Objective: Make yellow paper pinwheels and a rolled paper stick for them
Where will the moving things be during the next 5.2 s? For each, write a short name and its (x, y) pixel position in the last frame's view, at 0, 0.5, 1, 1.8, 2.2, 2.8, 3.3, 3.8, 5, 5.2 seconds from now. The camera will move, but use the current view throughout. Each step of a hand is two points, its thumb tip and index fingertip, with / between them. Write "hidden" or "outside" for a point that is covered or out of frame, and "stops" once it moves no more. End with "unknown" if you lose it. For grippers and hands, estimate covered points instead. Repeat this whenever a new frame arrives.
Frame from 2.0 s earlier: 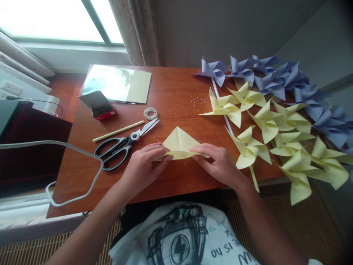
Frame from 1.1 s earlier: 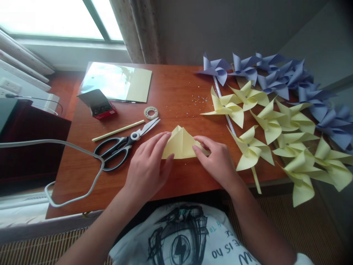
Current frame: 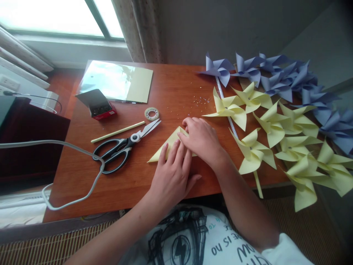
yellow paper square: (176, 143) (176, 143) (175, 142) (181, 163) (181, 166) (181, 166) (181, 167) (181, 166) (179, 146) (180, 146)
left hand: (199, 174)/(191, 148) (200, 172)/(191, 147) (199, 172)/(191, 147) (178, 150)/(178, 152) (179, 151)/(180, 152) (180, 153)/(180, 154) (179, 152)/(180, 153) (180, 153)/(179, 153) (191, 173)/(193, 156) (194, 176)/(193, 156)
right hand: (181, 131)/(183, 128) (180, 130)/(184, 130) (182, 131)/(183, 128) (180, 146)/(180, 148) (180, 147)/(181, 149) (180, 148)/(181, 150) (180, 147)/(180, 150) (181, 147)/(181, 150) (183, 131)/(181, 134) (184, 128)/(182, 131)

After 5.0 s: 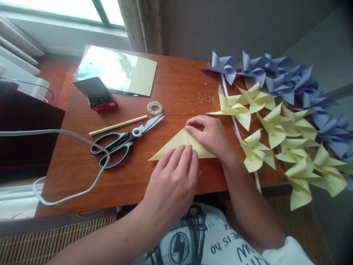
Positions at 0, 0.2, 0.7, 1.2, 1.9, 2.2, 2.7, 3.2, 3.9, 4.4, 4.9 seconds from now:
left hand: (195, 170)/(198, 153) (197, 174)/(197, 153) (201, 178)/(195, 153) (211, 198)/(196, 154) (208, 199)/(199, 156) (209, 198)/(198, 156) (208, 197)/(198, 155) (209, 198)/(199, 156) (195, 198)/(188, 157) (165, 195)/(155, 158) (196, 194)/(191, 164)
right hand: (188, 127)/(185, 130) (188, 125)/(185, 127) (187, 124)/(185, 127) (187, 124)/(185, 127) (189, 129)/(186, 132) (198, 141)/(193, 136) (211, 153)/(204, 142) (225, 153)/(213, 141) (198, 152)/(193, 142) stops

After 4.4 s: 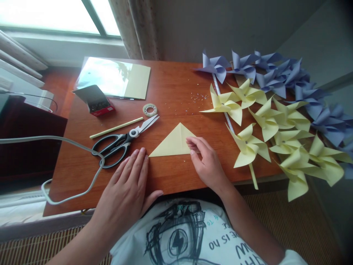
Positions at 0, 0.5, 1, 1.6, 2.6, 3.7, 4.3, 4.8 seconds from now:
yellow paper square: (178, 142) (179, 142) (184, 140) (181, 141) (181, 146) (181, 138) (181, 129) (203, 131)
left hand: (162, 191)/(151, 156) (192, 189)/(186, 161) (182, 139)/(184, 139) (191, 94)/(192, 94) (180, 135)/(181, 127) (166, 120)/(181, 125) (180, 131)/(180, 125) (169, 121)/(173, 115)
right hand: (193, 151)/(185, 141) (193, 151)/(185, 140) (196, 148)/(194, 140) (196, 150)/(191, 143) (196, 151)/(191, 146) (215, 151)/(212, 150) (218, 138)/(213, 124) (203, 133)/(201, 131)

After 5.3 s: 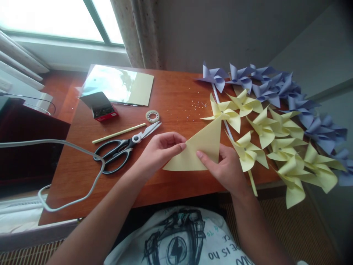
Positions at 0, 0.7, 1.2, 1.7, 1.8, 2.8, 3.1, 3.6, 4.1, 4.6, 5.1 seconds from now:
yellow paper square: (201, 149) (199, 150) (182, 164) (189, 160) (191, 156) (195, 149) (196, 152) (195, 154) (195, 153) (194, 150) (195, 150)
left hand: (190, 145)/(188, 146) (190, 145)/(185, 146) (191, 143)/(185, 145) (193, 147)/(189, 148) (191, 144)/(186, 145) (189, 141)/(184, 142) (192, 145)/(187, 145) (189, 141)/(185, 146) (187, 139)/(185, 146) (182, 136)/(182, 143) (178, 135)/(179, 139)
right hand: (197, 153)/(196, 152) (196, 153)/(195, 153) (201, 159)/(186, 151) (209, 156)/(192, 146) (212, 158)/(197, 144) (205, 145)/(206, 141) (204, 143)/(204, 142) (204, 144)/(204, 142) (204, 144)/(204, 143) (207, 143)/(206, 143) (207, 141)/(204, 144)

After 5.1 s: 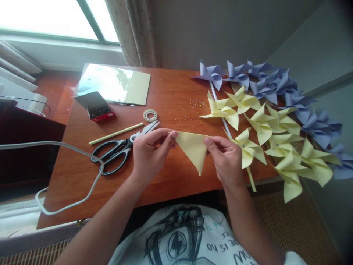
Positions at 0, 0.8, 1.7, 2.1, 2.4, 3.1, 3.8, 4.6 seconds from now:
yellow paper square: (194, 149) (190, 145) (180, 135) (175, 133) (174, 131) (119, 118) (140, 117) (137, 120)
black and white scissors: (125, 144) (125, 144) (125, 144) (125, 144) (125, 144) (149, 131) (171, 157) (171, 157)
left hand: (177, 134)/(177, 138) (186, 137)/(182, 139) (172, 128)/(170, 132) (166, 125)/(165, 129) (164, 124)/(163, 128) (131, 126)/(129, 128) (151, 125)/(150, 124) (145, 127)/(146, 126)
right hand: (205, 139)/(203, 142) (202, 138)/(197, 143) (187, 146)/(187, 149) (185, 149)/(184, 151) (184, 151)/(185, 151) (135, 173)/(125, 167) (184, 175)/(182, 169) (182, 129)/(183, 124)

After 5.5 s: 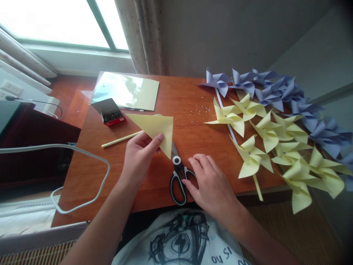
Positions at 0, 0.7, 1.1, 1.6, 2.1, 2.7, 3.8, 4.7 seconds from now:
yellow paper square: (158, 129) (157, 126) (169, 109) (172, 118) stops
black and white scissors: (178, 167) (184, 164) (216, 137) (205, 128) (200, 131) (201, 132) stops
left hand: (165, 136)/(164, 132) (163, 134)/(163, 131) (176, 120)/(175, 117) (178, 125)/(178, 121) stops
right hand: (188, 176)/(187, 166) (193, 178)/(196, 175) (211, 154)/(204, 151) (210, 141)/(201, 145) (201, 146)/(198, 148) (195, 151)/(198, 147) stops

